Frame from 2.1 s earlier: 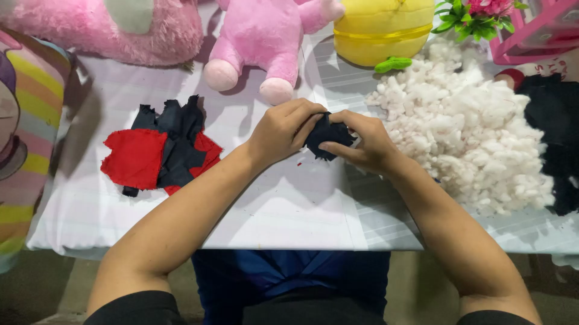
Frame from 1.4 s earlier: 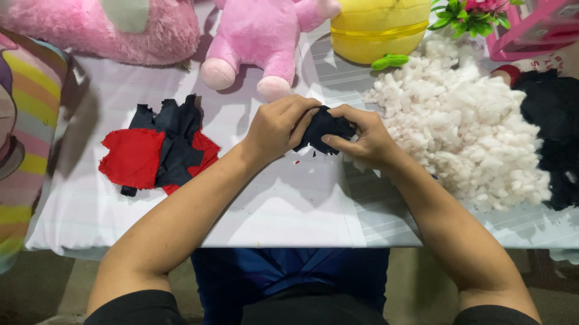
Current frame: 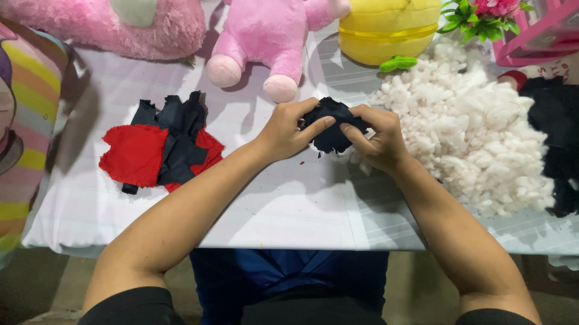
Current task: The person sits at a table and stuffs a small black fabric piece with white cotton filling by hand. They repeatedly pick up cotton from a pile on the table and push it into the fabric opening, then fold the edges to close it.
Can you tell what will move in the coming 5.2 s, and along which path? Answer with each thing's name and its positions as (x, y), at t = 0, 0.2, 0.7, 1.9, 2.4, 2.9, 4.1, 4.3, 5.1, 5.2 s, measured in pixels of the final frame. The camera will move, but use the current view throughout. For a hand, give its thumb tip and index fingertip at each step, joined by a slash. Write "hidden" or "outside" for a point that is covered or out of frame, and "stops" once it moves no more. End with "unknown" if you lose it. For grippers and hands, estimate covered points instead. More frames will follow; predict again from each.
black fabric piece: (331, 126) (332, 127) (329, 134) (324, 143) (322, 143) (332, 115) (339, 103) (336, 102) (353, 153) (391, 125)
left hand: (331, 118)/(322, 120) (330, 120)/(322, 122) (328, 115)/(321, 119) (331, 123)/(327, 126) (332, 122)/(327, 122) (331, 113)/(326, 85) (295, 194)/(300, 161) (288, 226)/(292, 195) (276, 198)/(280, 181) (284, 186)/(288, 169)
right hand: (343, 123)/(341, 119) (342, 119)/(343, 113) (337, 130)/(336, 132) (330, 138)/(331, 128) (329, 137)/(333, 140) (344, 114)/(355, 129) (358, 102)/(359, 108) (355, 100)/(358, 109) (368, 149)/(384, 161) (419, 132)/(424, 156)

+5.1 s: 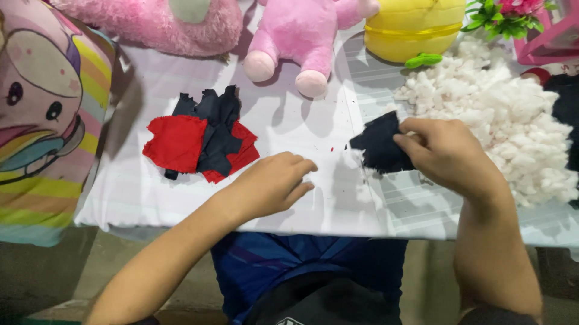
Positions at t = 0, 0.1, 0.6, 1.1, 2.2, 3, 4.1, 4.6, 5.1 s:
black fabric piece: (385, 144) (425, 115) (457, 164) (427, 194) (474, 172) (471, 182) outside hidden hidden
left hand: (310, 186)/(313, 171) (317, 175)/(320, 160) (335, 143)/(336, 131) (348, 139)/(351, 117) (371, 133)/(378, 132) (480, 181)/(482, 157) (377, 157)/(377, 155) (389, 141)/(409, 125) (302, 163)/(302, 148)
right hand: (400, 140)/(415, 151) (455, 121)/(459, 143) (490, 170)/(489, 175) (449, 190)/(464, 209) (513, 176)/(503, 187) (488, 186)/(485, 188) outside (506, 186)/(508, 187) (402, 212)/(390, 204)

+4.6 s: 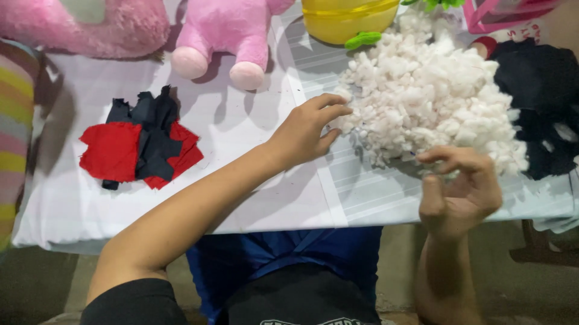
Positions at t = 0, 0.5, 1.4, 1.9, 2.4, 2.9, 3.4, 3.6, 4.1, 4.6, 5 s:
black fabric piece: (156, 113) (156, 113) (156, 113) (164, 108) (156, 76) (284, 117) (292, 95) (290, 92) (287, 108) (281, 105) (282, 97)
left hand: (335, 130)/(351, 111) (234, 163)/(231, 148) (113, 156)/(113, 149) (178, 112)/(156, 112) (141, 80)/(150, 73) (279, 96)/(285, 97) (278, 99)/(280, 88) (274, 93)/(281, 93) (285, 101)/(284, 104) (273, 94)/(274, 93) (271, 89)/(277, 86)
right hand: (438, 169)/(438, 170) (342, 204)/(335, 196) (343, 115)/(326, 88) (324, 81)/(318, 76) (315, 85)/(317, 77) (289, 100)/(286, 89) (318, 81)/(310, 82) (308, 86)/(303, 78) (296, 92)/(288, 90) (301, 87)/(291, 82) (301, 85)/(294, 73)

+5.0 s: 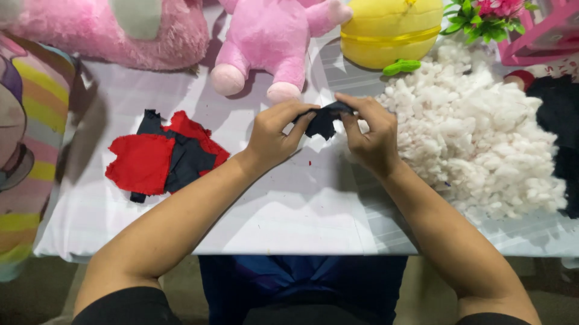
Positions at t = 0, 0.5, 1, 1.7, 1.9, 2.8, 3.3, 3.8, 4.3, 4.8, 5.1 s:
black fabric piece: (324, 119) (318, 112) (321, 115) (322, 117) (319, 115) (318, 119) (318, 130) (316, 134) (316, 126) (316, 129) (318, 131)
small tuft of white cotton: hidden hidden hidden hidden hidden hidden hidden hidden (355, 152) (353, 136) (346, 143)
left hand: (314, 111)/(321, 108) (319, 118)/(322, 118) (322, 126)/(323, 126) (317, 121)/(308, 128) (316, 122)/(311, 128) (325, 130)/(329, 131) (324, 123)/(326, 117) (325, 124)/(327, 114) (315, 111)/(319, 109) (317, 114)/(321, 113) (320, 115)/(323, 114)
right hand: (342, 108)/(336, 96) (325, 122)/(327, 118) (326, 123)/(328, 124) (326, 127)/(329, 129) (327, 125)/(332, 128) (332, 124)/(326, 127) (332, 130)/(325, 126) (332, 130)/(326, 125) (349, 117)/(351, 122) (343, 133)/(343, 131) (342, 147)/(337, 137)

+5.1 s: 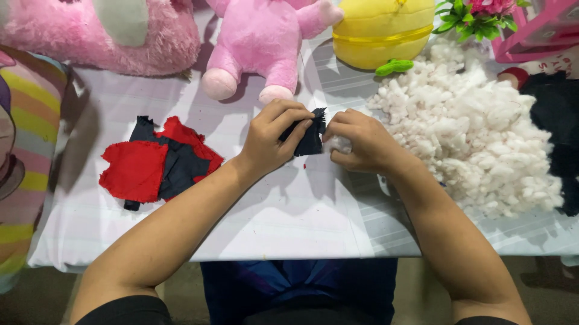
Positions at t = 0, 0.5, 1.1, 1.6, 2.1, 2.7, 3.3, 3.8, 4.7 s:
black fabric piece: (308, 135) (308, 136) (308, 139) (306, 139) (309, 138) (308, 134) (309, 130) (306, 132) (311, 118)
small tuft of white cotton: (338, 144) (335, 121) (329, 130) (324, 131) (330, 129) (331, 130) (322, 156) stops
left hand: (309, 118)/(312, 117) (310, 118)/(312, 117) (312, 120)/(314, 119) (312, 120)/(315, 120) (316, 130)/(322, 121) (321, 141)/(322, 113) (313, 128)/(324, 116) (309, 123)/(318, 112) (313, 127)/(301, 105)
right hand: (334, 148)/(329, 139) (336, 116)/(336, 115) (321, 132)/(318, 125) (322, 134)/(318, 129) (323, 128)/(323, 124) (330, 125)/(321, 122) (324, 126)/(320, 126) (322, 133)/(317, 126) (329, 122)/(327, 125)

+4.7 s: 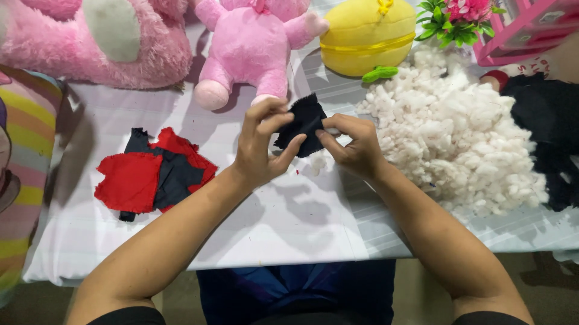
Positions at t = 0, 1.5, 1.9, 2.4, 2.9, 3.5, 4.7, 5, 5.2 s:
black fabric piece: (302, 125) (306, 131) (306, 132) (300, 129) (293, 124) (300, 130) (301, 137) stops
small tuft of white cotton: (316, 163) (316, 163) (316, 163) (316, 163) (316, 153) (331, 130) (326, 127) stops
left hand: (303, 133)/(290, 113) (301, 127)/(307, 124) (302, 129)/(309, 125) (295, 121)/(300, 120) (287, 114)/(293, 114) (296, 121)/(299, 122) (300, 130)/(302, 129) stops
right hand: (320, 128)/(318, 131) (322, 123)/(319, 123) (322, 132)/(315, 127) (318, 128)/(337, 121) (308, 147)/(302, 140) (323, 121)/(328, 110) (330, 116)/(327, 115) (320, 124)/(323, 124) (318, 123)/(316, 121)

